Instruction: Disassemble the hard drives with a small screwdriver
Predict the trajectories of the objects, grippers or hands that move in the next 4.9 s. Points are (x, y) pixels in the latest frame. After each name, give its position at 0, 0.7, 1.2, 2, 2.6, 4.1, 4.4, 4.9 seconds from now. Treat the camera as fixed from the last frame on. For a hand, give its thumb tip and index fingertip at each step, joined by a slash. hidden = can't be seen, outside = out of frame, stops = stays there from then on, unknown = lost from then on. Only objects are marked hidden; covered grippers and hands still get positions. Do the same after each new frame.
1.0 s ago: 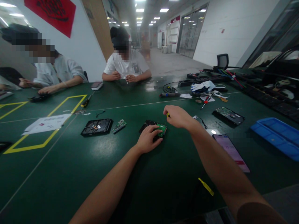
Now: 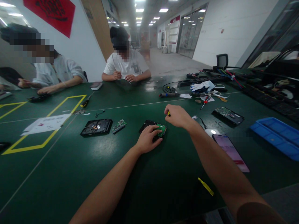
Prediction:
black and yellow screwdriver: (168, 115) (168, 114) (168, 115) (166, 116) (166, 116) (171, 111) (172, 111) (167, 124)
right hand: (169, 116)/(166, 114) (169, 115)/(164, 111) (166, 116)/(166, 113) (167, 116)/(164, 114) (168, 117)/(165, 115) (166, 110)/(170, 109) (169, 110)/(170, 110) (164, 126)/(166, 125)

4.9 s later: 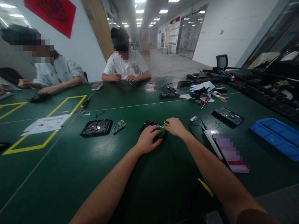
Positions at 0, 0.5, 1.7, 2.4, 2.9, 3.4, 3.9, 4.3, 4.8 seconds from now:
black and yellow screwdriver: (167, 124) (167, 124) (179, 130) (181, 137) stops
black hard drive with green board: (153, 129) (153, 129) (153, 129) (155, 121) (156, 121) (142, 140) (83, 171) (52, 181) (41, 185)
left hand: (161, 140)/(163, 132) (161, 140)/(163, 132) (163, 139)/(160, 123) (167, 130)/(158, 113) (165, 128)/(150, 113) (149, 150)/(135, 130) (89, 182)/(67, 165) (57, 190)/(34, 176) (47, 193)/(20, 180)
right hand: (164, 126)/(166, 125) (165, 125)/(166, 125) (169, 128)/(172, 131) (172, 131)/(174, 133) stops

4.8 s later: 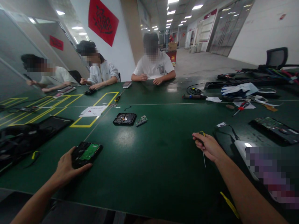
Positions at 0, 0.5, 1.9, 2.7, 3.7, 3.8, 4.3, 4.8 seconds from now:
black hard drive without board: (125, 119) (125, 119) (130, 121) (127, 119) stops
small green circuit board: (142, 121) (142, 121) (142, 121) (142, 121) (148, 125) (147, 125) (147, 121) (165, 122)
left hand: (89, 161)/(76, 147) (87, 163)/(73, 148) (152, 124)/(143, 119) (146, 124)/(135, 114) (151, 135)/(147, 127) (150, 134)/(146, 126) (147, 127)/(145, 125) (160, 129)/(160, 127)

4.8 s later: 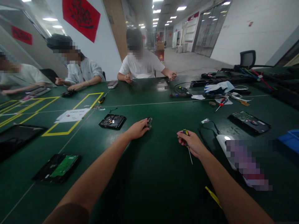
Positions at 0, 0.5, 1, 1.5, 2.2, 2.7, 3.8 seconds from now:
black and yellow screwdriver: (187, 139) (188, 139) (188, 138) (184, 142) (185, 140) (186, 143) (188, 131)
black hard drive without board: (113, 121) (113, 121) (113, 121) (113, 121) (115, 123) (138, 130) (152, 127)
small green circuit board: (149, 123) (172, 131) (159, 132) (169, 142) (168, 142) (170, 139) (177, 128)
left hand: (148, 129)/(149, 127) (172, 139)/(173, 136) (157, 132)/(155, 129) (165, 136)/(168, 136) (122, 123)/(112, 119) (157, 144)/(146, 128) (162, 147)/(162, 131)
right hand: (178, 133)/(178, 134) (179, 132)/(180, 133) (181, 130)/(181, 131) (173, 138)/(171, 135) (174, 137)/(172, 135) (178, 137)/(174, 134) (182, 132)/(184, 133)

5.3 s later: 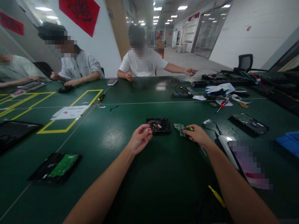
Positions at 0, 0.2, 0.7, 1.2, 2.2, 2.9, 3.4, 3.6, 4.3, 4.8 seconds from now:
black and yellow screwdriver: (193, 133) (194, 136) (192, 137) (188, 133) (174, 128) stops
small green circuit board: (181, 129) (179, 133) (178, 133) (174, 126) (163, 124) stops
left hand: (149, 129)/(148, 125) (147, 127)/(147, 126) (146, 125)/(145, 126) (160, 136)/(151, 113) (157, 127)/(151, 114) (172, 144)/(172, 144) (171, 143)/(171, 143) (169, 137)/(170, 134) (167, 136)/(164, 124) (166, 136)/(163, 124)
right hand: (184, 131)/(185, 128) (184, 133)/(184, 130) (182, 135)/(182, 131) (179, 129)/(179, 122) (167, 124)/(167, 119) stops

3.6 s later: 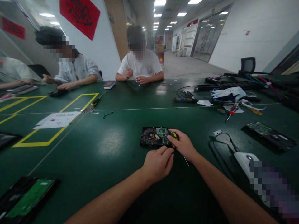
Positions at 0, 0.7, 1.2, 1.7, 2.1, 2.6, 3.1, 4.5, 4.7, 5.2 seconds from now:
small green circuit board: (163, 135) (163, 134) (163, 135) (162, 135) (162, 134) (162, 135) (162, 135) (163, 134) (169, 130) (172, 128)
left hand: (172, 156)/(174, 152) (170, 154)/(167, 137) (169, 153)/(165, 137) (169, 154)/(167, 139) (169, 154)/(168, 139) (176, 166)/(175, 151) (173, 163)/(170, 154) (173, 164)/(171, 149) (175, 164)/(175, 152) (173, 163)/(174, 149)
right hand: (168, 136)/(168, 130) (168, 137)/(168, 131) (168, 136)/(168, 131) (169, 137)/(169, 129) (169, 137)/(168, 130) (168, 137)/(168, 131) (168, 138)/(168, 131) (168, 138)/(170, 130) (172, 134)/(174, 127) (177, 130)/(179, 131)

